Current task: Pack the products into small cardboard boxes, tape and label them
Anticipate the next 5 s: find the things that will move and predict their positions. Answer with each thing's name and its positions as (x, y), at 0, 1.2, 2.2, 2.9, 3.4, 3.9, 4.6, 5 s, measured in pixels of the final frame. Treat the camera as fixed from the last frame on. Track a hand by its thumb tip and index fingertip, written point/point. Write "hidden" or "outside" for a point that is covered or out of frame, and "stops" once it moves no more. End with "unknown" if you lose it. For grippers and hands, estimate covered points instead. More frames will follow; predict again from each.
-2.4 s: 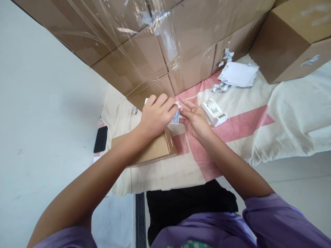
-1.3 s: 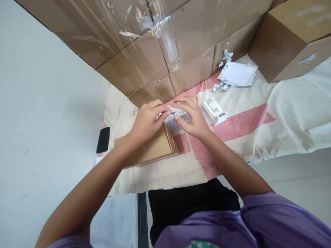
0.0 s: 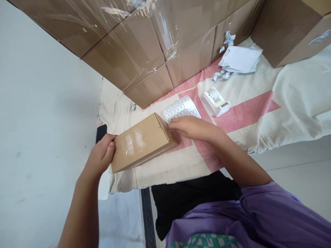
small brown cardboard box: (142, 143) (143, 142) (143, 142) (144, 140) (141, 140) (139, 139) (133, 143) (132, 144)
left hand: (116, 143)/(122, 138) (168, 133)/(165, 129) (164, 129)/(163, 132) (147, 125)/(143, 118) (146, 125)/(145, 117) (145, 128)/(144, 117) stops
right hand: (176, 130)/(176, 136) (174, 130)/(169, 138) (171, 128)/(164, 133) (175, 130)/(173, 136) (175, 131)/(174, 135) (169, 133)/(169, 130) (169, 139)/(172, 140) (168, 155)/(160, 121)

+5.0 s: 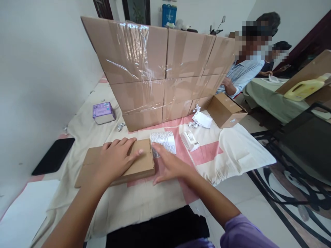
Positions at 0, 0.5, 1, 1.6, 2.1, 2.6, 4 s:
small brown cardboard box: (117, 164) (130, 165) (260, 142) (223, 110) stops
sheet of label stickers: (163, 143) (163, 143) (166, 152) stops
stack of white paper slips: (203, 120) (203, 120) (203, 120) (195, 115) (200, 119) hidden (161, 120)
crumpled paper scraps: (193, 125) (193, 125) (193, 125) (193, 125) (193, 125) hidden (139, 133)
right hand: (151, 180)/(151, 145) (161, 185)/(162, 153) (257, 149)/(281, 141) (195, 120)/(202, 109) (205, 111)/(206, 115) unknown

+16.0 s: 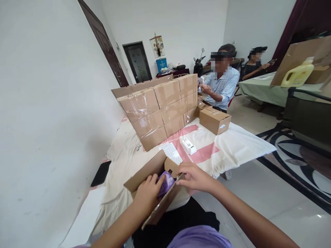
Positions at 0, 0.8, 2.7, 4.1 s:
small brown cardboard box: (155, 186) (149, 184) (136, 175) (136, 175)
purple tissue pack: (165, 183) (138, 174) stops
left hand: (158, 191)/(165, 176) (140, 173)/(145, 169) (195, 150)/(187, 136) (180, 173)/(179, 170)
right hand: (176, 184)/(176, 179) (167, 174)/(167, 168) (197, 150)/(199, 155) (184, 173)/(184, 179)

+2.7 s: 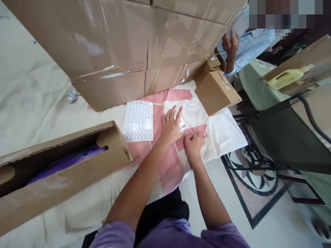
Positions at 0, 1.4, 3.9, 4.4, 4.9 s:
left hand: (182, 130)/(181, 108) (165, 181)/(161, 169) unknown
right hand: (187, 134)/(188, 140) (172, 182)/(167, 186) (218, 71)/(220, 58) (221, 71)/(234, 58) (218, 60)/(222, 53)

